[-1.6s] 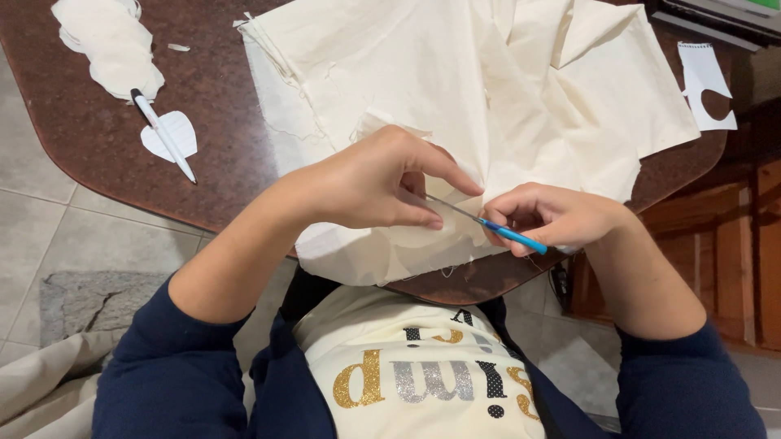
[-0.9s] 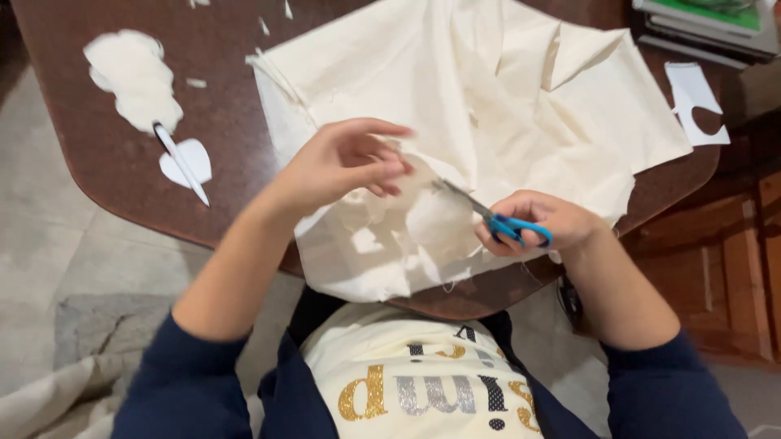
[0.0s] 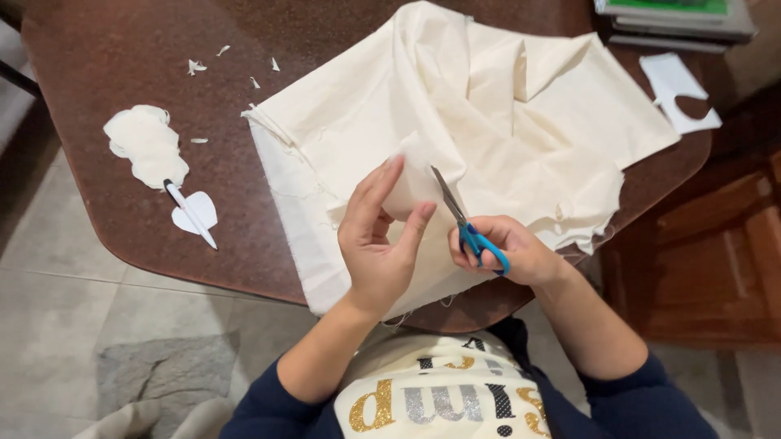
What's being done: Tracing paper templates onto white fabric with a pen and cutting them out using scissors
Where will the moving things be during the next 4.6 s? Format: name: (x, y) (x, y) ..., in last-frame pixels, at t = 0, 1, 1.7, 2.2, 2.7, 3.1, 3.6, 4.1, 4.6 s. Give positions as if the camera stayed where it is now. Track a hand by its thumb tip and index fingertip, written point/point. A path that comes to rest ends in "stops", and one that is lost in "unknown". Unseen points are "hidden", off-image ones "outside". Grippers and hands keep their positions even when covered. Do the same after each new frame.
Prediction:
blue-handled scissors: (466, 228) (459, 238) (455, 244) (450, 242) (459, 246) (456, 247) (460, 249) (460, 253) (455, 255)
cream fabric petal piece: (412, 180) (400, 201) (392, 216) (386, 217) (388, 219) (392, 226) (390, 235) (394, 244) (397, 250)
left hand: (428, 205)/(393, 161) (426, 224)/(380, 163) (411, 228)/(388, 175) (408, 232)/(385, 180) (409, 237)/(391, 181) (414, 244)/(396, 186) (413, 247)/(396, 192) (417, 258)/(408, 199) (420, 261)/(409, 200)
right hand: (483, 256)/(469, 261) (463, 264)/(461, 264) (473, 276)/(471, 269) (468, 271)/(468, 267) (471, 280)/(487, 269) (475, 281)/(479, 267) (473, 279)/(490, 265) (477, 283)/(486, 266) (472, 287)/(487, 272)

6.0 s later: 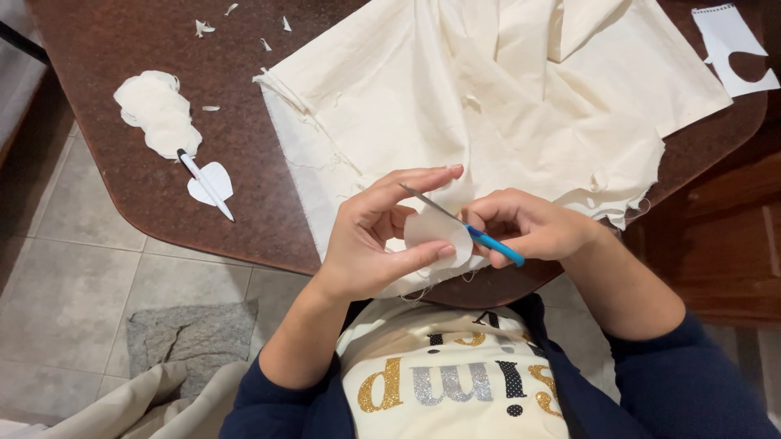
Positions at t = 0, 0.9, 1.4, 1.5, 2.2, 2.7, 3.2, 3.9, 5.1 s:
blue-handled scissors: (471, 230) (492, 191) (625, 177) (611, 193) (525, 245) (559, 237) (525, 215) (558, 219) (575, 200)
large cream fabric sheet: (476, 117) (476, 117) (476, 117) (476, 117) (495, 119) (493, 119) (478, 136) (480, 132) (473, 135)
cream fabric petal piece: (437, 238) (170, 127) hidden hidden hidden hidden hidden hidden hidden
left hand: (454, 247)/(451, 178) (172, 125)/(145, 102) (253, 164)/(257, 147) (377, 226)/(378, 195) (430, 217)/(436, 209) (226, 113)/(258, 117) (382, 232)/(407, 205) (445, 193)/(463, 188) (473, 189)/(503, 170)
right hand: (488, 263)/(496, 251) (487, 224)/(496, 223) (620, 194)/(595, 200) (606, 220)/(585, 226) (508, 276)/(529, 255) (534, 269)/(549, 244) (514, 237)/(543, 232) (541, 245)/(571, 243) (558, 217)/(562, 228)

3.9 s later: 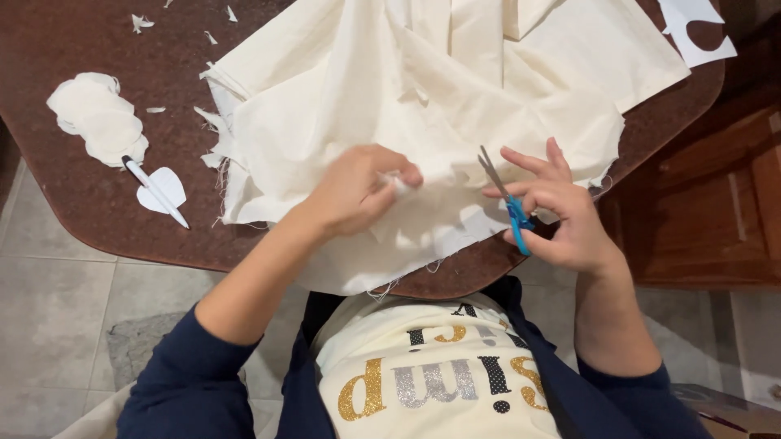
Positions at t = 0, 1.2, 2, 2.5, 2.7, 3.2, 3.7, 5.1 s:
blue-handled scissors: (512, 207) (528, 187) (554, 213) (509, 200) (504, 199) (509, 205) (483, 220) (424, 152)
large cream fabric sheet: (433, 122) (426, 125) (421, 126) (413, 112) (408, 108) (423, 126) (420, 127) (431, 119)
left hand: (398, 188)/(418, 181) (431, 180)/(458, 159) (397, 246)/(427, 224) (363, 190)/(395, 170) (326, 170)/(364, 163) (339, 193)/(351, 186) (414, 229)/(430, 201) (393, 235)/(393, 189)
right hand: (497, 235)/(528, 230) (511, 205)/(518, 216) (534, 223)/(525, 228) (512, 223)/(537, 233) (510, 226)/(496, 210) (494, 218)/(507, 215) (473, 243)/(478, 240) (433, 176)/(452, 163)

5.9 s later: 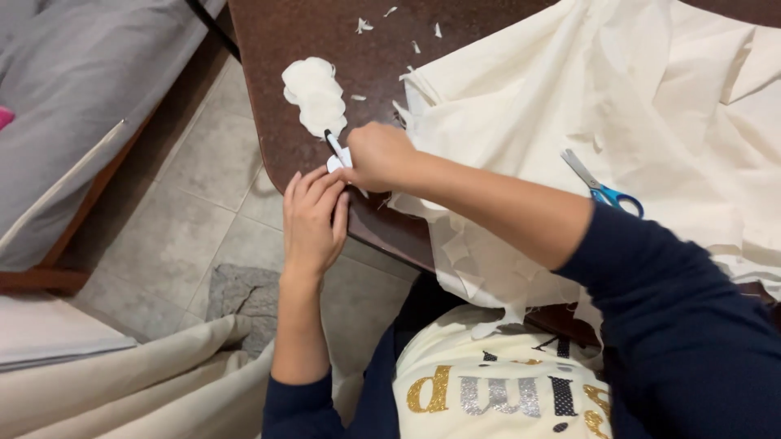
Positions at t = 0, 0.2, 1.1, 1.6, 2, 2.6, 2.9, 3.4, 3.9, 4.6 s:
white pen with black top: (342, 156) (358, 161) (593, 223) (585, 223) (583, 220) (617, 217) (614, 220) (619, 212) (622, 206) (604, 183)
white paper petal template: (339, 162) (343, 177) (554, 241) (554, 246) (560, 249) (566, 239) (563, 238) (564, 238) (564, 237) (558, 234)
left hand: (347, 194)/(346, 180) (349, 215)/(348, 194) (484, 222)/(512, 221) (533, 254)/(550, 257) (540, 259)/(560, 259) (540, 271)/(578, 262) (539, 272)/(575, 263) (538, 271)/(574, 261) (539, 272)/(576, 260) (559, 291)/(571, 258)
right hand: (340, 173)/(365, 168) (352, 184)/(373, 169) (561, 230)/(564, 215) (557, 235)/(565, 221) (559, 222)/(564, 210) (586, 236)/(586, 244) (586, 237)/(584, 247) (589, 229)/(586, 238) (591, 224)/(585, 229) (578, 204)/(579, 214)

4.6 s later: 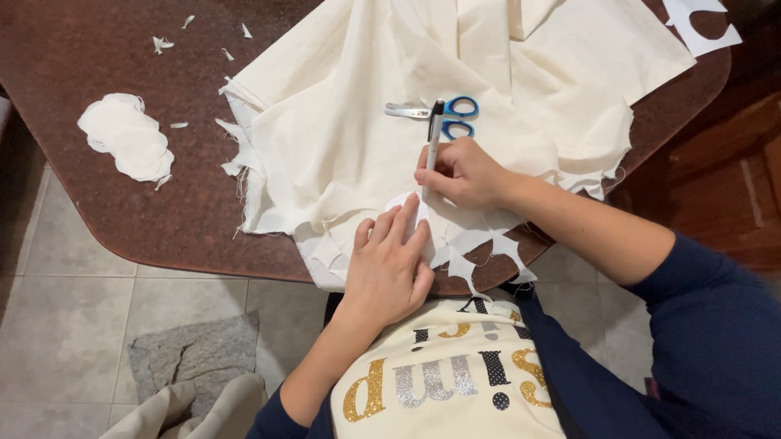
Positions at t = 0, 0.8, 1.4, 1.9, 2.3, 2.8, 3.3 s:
white pen with black top: (432, 146) (435, 145) (428, 165) (436, 163) (448, 158) (411, 161) (402, 171)
left hand: (421, 262)/(424, 226) (422, 265)/(425, 226) (427, 273)/(425, 226) (427, 269)/(426, 226) (428, 270)/(426, 226) (436, 277)/(426, 230) (427, 281)/(415, 236)
right hand: (416, 174)/(421, 182) (416, 165)/(415, 173) (401, 185)/(396, 187) (412, 181)/(407, 183) (422, 179)/(418, 181) (393, 194)/(386, 191) (388, 206)/(387, 209)

